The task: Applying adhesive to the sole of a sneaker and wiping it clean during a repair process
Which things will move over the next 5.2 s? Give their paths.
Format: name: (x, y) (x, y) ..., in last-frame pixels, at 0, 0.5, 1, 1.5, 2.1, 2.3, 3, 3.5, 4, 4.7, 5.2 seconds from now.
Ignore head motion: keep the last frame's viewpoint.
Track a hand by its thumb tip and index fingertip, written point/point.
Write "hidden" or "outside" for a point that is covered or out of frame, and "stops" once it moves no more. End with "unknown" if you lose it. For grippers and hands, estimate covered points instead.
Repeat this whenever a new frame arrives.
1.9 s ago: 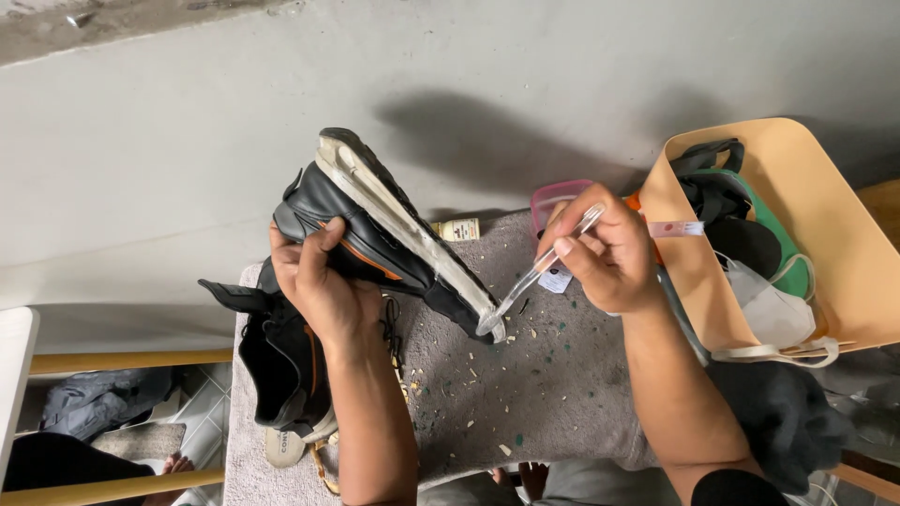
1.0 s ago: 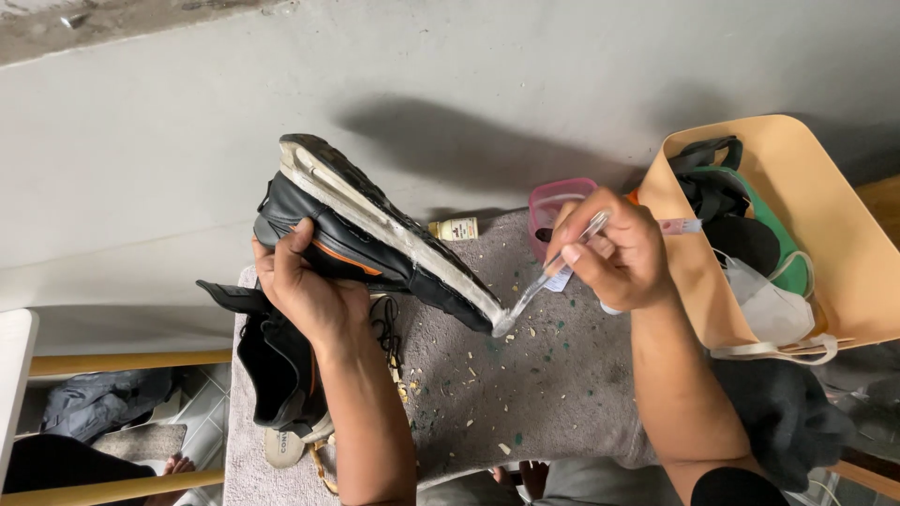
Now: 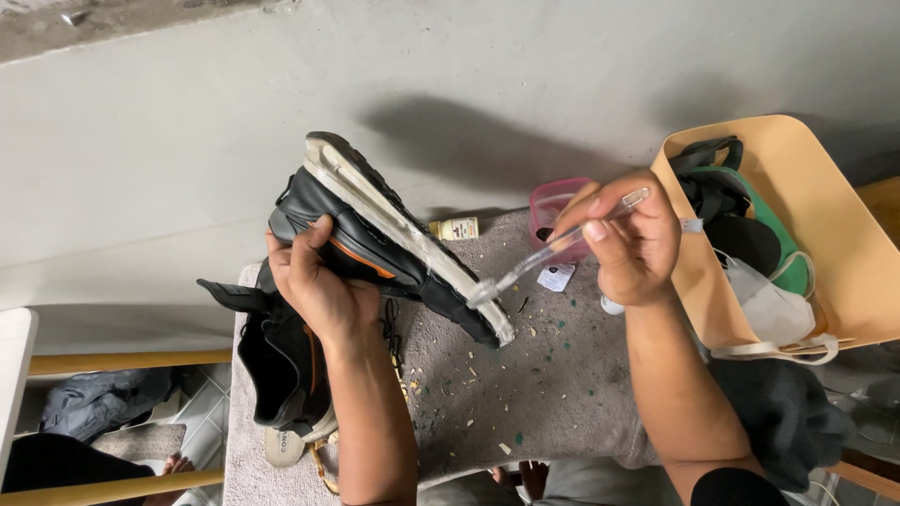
black sneaker with orange stripe and white sole: (377, 239) (401, 243) (421, 254) (432, 264) (439, 268) (446, 271) (455, 276) (458, 279) (464, 284) (468, 289) (456, 285)
clear plastic toothbrush: (558, 245) (542, 241) (547, 247) (559, 243) (591, 214) (566, 239) (577, 231) (631, 216) (571, 246) (602, 224) (586, 202)
left hand: (319, 225)/(297, 225) (362, 228)/(329, 216) (393, 226)/(358, 209) (418, 239)/(383, 212) (433, 259)/(397, 214) (443, 262)/(422, 226) (454, 277)/(437, 248) (464, 284)/(435, 261) (465, 285)/(458, 259) (469, 289)/(459, 260) (450, 278)/(437, 251)
right hand: (592, 225)/(595, 216) (575, 222)/(581, 214) (576, 224)/(579, 218) (589, 218)/(597, 212) (636, 205)/(643, 196) (595, 223)/(599, 204) (630, 210)/(630, 146) (685, 200)/(727, 124) (597, 227)/(580, 183) (638, 198)/(634, 152) (587, 191)/(583, 187)

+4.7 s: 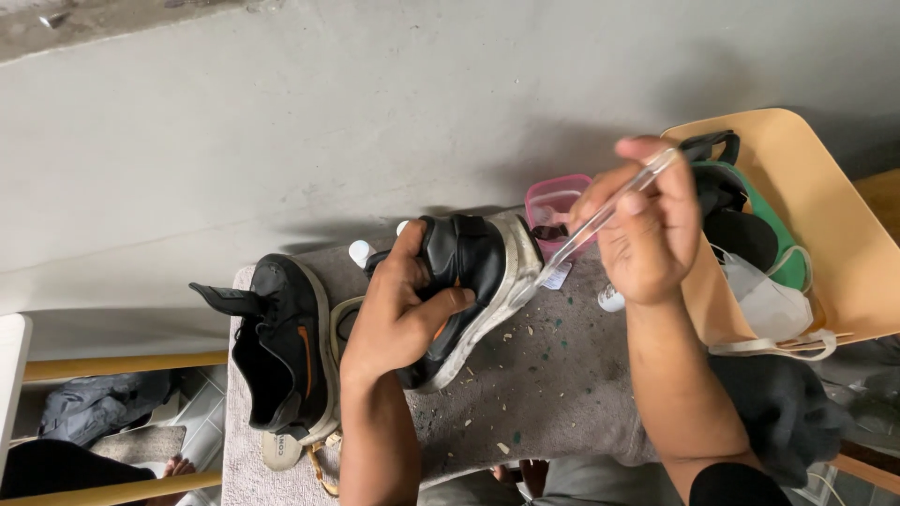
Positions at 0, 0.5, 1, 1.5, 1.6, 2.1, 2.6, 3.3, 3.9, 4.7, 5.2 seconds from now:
black sneaker with orange stripe and white sole: (461, 290) (450, 285) (451, 286) (451, 284) (452, 284) (458, 285) (449, 283) (435, 268) (402, 243) (367, 235) (374, 240)
clear plastic toothbrush: (596, 222) (582, 198) (580, 189) (604, 176) (624, 181) (578, 233) (607, 224) (547, 258) (567, 228) (565, 254) (556, 259)
left hand: (463, 289)/(452, 259) (444, 277)/(431, 251) (445, 278)/(431, 250) (443, 281)/(431, 254) (456, 282)/(424, 253) (450, 274)/(445, 243) (442, 278)/(429, 245) (427, 257)/(398, 220) (371, 237)/(333, 217) (298, 242)/(270, 231) (319, 242)/(287, 226)
right hand: (633, 196)/(629, 149) (582, 188)/(579, 184) (584, 182)/(584, 171) (617, 165)/(616, 155) (661, 159)/(666, 162) (611, 206)/(618, 198) (661, 204)/(664, 195) (572, 241)/(578, 232) (617, 201)/(622, 193) (600, 225)/(602, 217) (600, 235)/(604, 223)

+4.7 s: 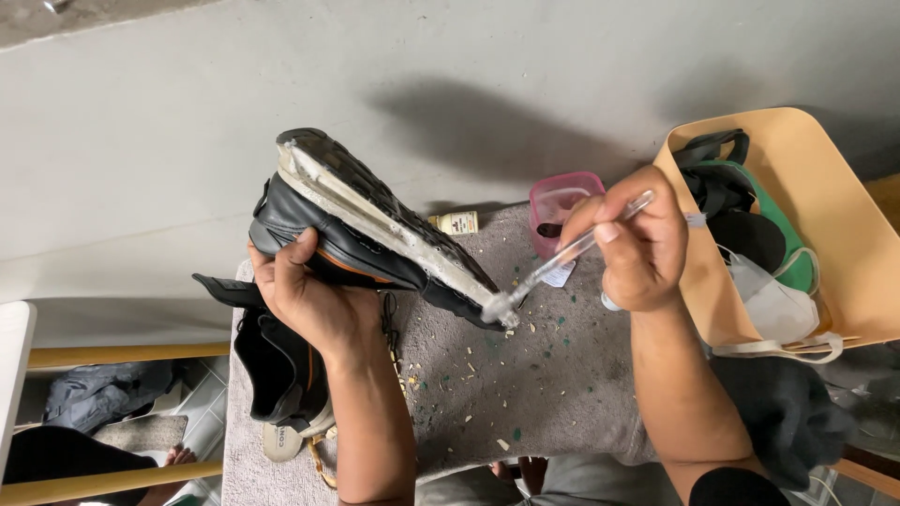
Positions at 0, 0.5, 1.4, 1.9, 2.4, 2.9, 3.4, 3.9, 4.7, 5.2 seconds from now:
black sneaker with orange stripe and white sole: (371, 232) (378, 236) (441, 267) (456, 275) (455, 272) (411, 238) (379, 229) (350, 230) (339, 239) (362, 238)
clear plastic toothbrush: (570, 253) (560, 259) (594, 229) (592, 228) (552, 262) (565, 252) (575, 239) (582, 238) (578, 251) (555, 247)
left hand: (301, 238)/(274, 227) (323, 238)/(291, 222) (434, 253)/(397, 230) (459, 262)/(429, 232) (447, 255)/(424, 216) (384, 231)/(348, 212) (308, 232)/(288, 233) (256, 236)/(270, 223) (241, 243)/(250, 222) (275, 234)/(272, 226)
right hand: (605, 225)/(608, 217) (606, 235)/(609, 222) (654, 210)/(662, 203) (641, 213)/(647, 197) (579, 244)/(580, 235) (599, 222)/(603, 213) (621, 214)/(623, 206) (626, 211)/(629, 202) (614, 219)/(616, 213) (611, 229)/(615, 221)

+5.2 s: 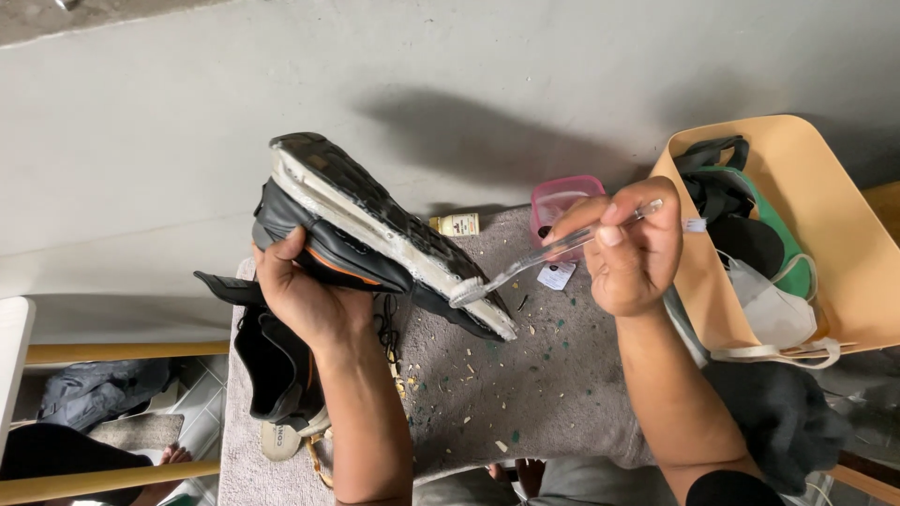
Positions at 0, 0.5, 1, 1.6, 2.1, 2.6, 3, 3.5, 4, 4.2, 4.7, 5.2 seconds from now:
black sneaker with orange stripe and white sole: (366, 236) (386, 235) (413, 243) (441, 261) (448, 265) (451, 266) (457, 270) (484, 278) (478, 277) (473, 280) (474, 282) (481, 284)
clear plastic toothbrush: (558, 247) (565, 259) (561, 239) (589, 243) (597, 236) (601, 230) (598, 246) (644, 227) (633, 240) (618, 243) (560, 276) (578, 253)
left hand: (280, 231)/(277, 223) (335, 230)/(305, 211) (385, 235)/(349, 216) (426, 248)/(389, 220) (434, 250)/(399, 219) (438, 253)/(404, 220) (449, 259)/(416, 223) (486, 279)/(454, 246) (476, 268)/(443, 243) (472, 267)/(440, 242) (464, 261)/(448, 222) (479, 280)/(457, 246)
right hand: (614, 230)/(618, 223) (606, 235)/(610, 225) (609, 221)/(615, 211) (636, 224)/(646, 216) (656, 221)/(665, 212) (664, 218)/(673, 208) (652, 224)/(660, 214) (700, 203)/(718, 193) (678, 223)/(692, 211) (666, 230)/(664, 194) (577, 269)/(559, 240) (612, 235)/(596, 197)

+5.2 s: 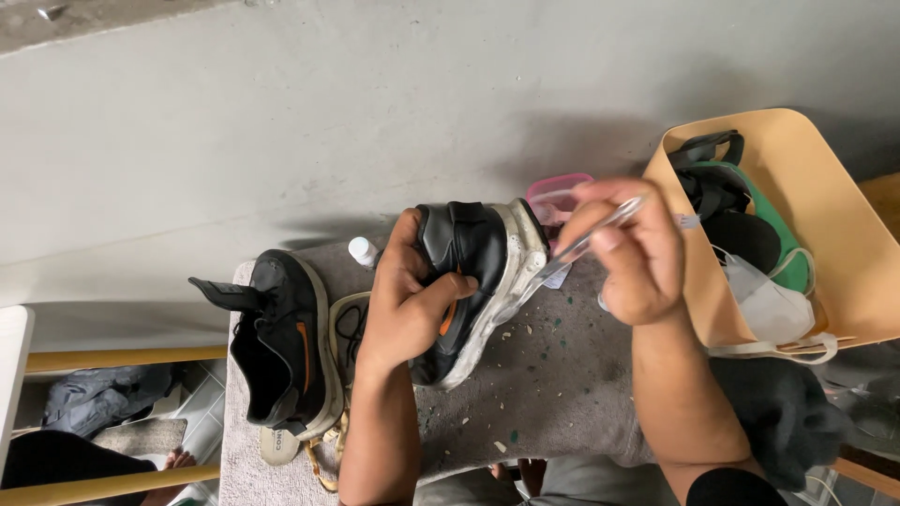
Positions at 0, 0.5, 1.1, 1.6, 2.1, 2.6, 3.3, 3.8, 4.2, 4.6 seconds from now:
black sneaker with orange stripe and white sole: (472, 285) (475, 289) (477, 289) (476, 289) (472, 291) (473, 293) (470, 293) (465, 302) (468, 299) (463, 305)
clear plastic toothbrush: (570, 253) (651, 230) (619, 235) (609, 239) (623, 221) (583, 252) (607, 229) (601, 231) (558, 272) (572, 251)
left hand: (471, 281)/(448, 248) (477, 299)/(465, 266) (475, 295)/(472, 258) (470, 290)/(469, 253) (472, 294)/(459, 261) (466, 293)/(466, 255) (468, 299)/(463, 263) (466, 330)/(467, 300) (463, 332)/(460, 307) (456, 331)/(454, 311)
right hand: (602, 234)/(587, 196) (710, 200)/(718, 168) (665, 201)/(666, 167) (659, 204)/(663, 168) (673, 193)/(678, 167) (619, 213)/(615, 188) (643, 189)/(641, 159) (643, 169)/(630, 126) (586, 203)/(562, 164) (597, 188)/(577, 152)

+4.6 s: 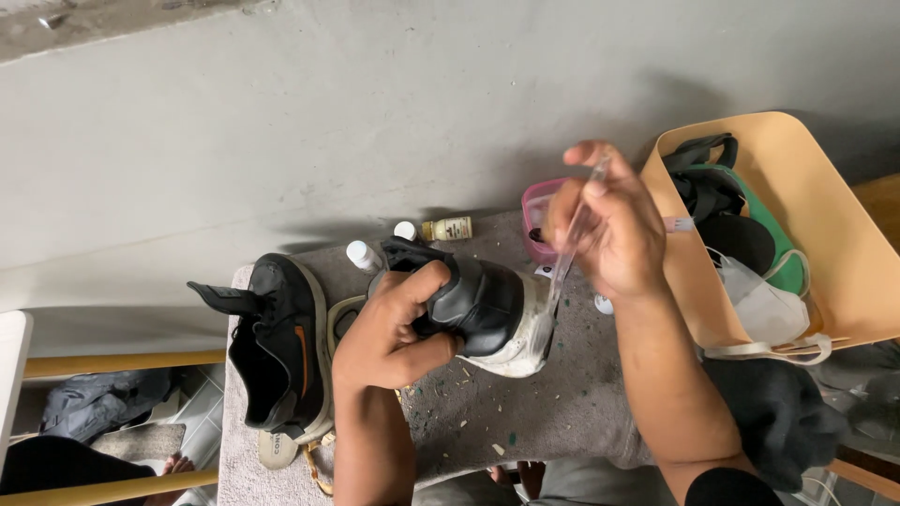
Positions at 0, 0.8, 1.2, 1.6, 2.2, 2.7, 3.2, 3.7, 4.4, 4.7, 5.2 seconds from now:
black sneaker with orange stripe and white sole: (461, 308) (461, 297) (457, 292) (440, 275) (421, 291) (424, 307) (442, 310) (437, 342) (426, 305) (414, 314) (378, 291)
clear plastic toothbrush: (568, 253) (562, 252) (590, 230) (582, 196) (555, 257) stops
dark grey cloth: (775, 412) (775, 412) (775, 412) (775, 412) (775, 412) (750, 425) (811, 486) (485, 338) (481, 440) (580, 473) (487, 412)
left hand: (454, 333)/(452, 314) (455, 327)/(456, 305) (452, 318)/(452, 292) (439, 277)/(409, 255) (431, 272)/(381, 240) (434, 285)/(386, 250) (456, 282)/(413, 245) (472, 303)/(440, 269) (421, 280)/(373, 255) (410, 279)/(364, 251) (364, 270)/(309, 242)
right hand: (593, 191)/(573, 155) (588, 193)/(572, 158) (638, 169)/(628, 136) (601, 178)/(601, 161) (787, 403)/(823, 447) (800, 422)/(813, 416) (899, 472)/(898, 488) (486, 369)/(507, 357) (525, 465)/(520, 445) (690, 473)/(684, 406) (488, 416)/(453, 392)

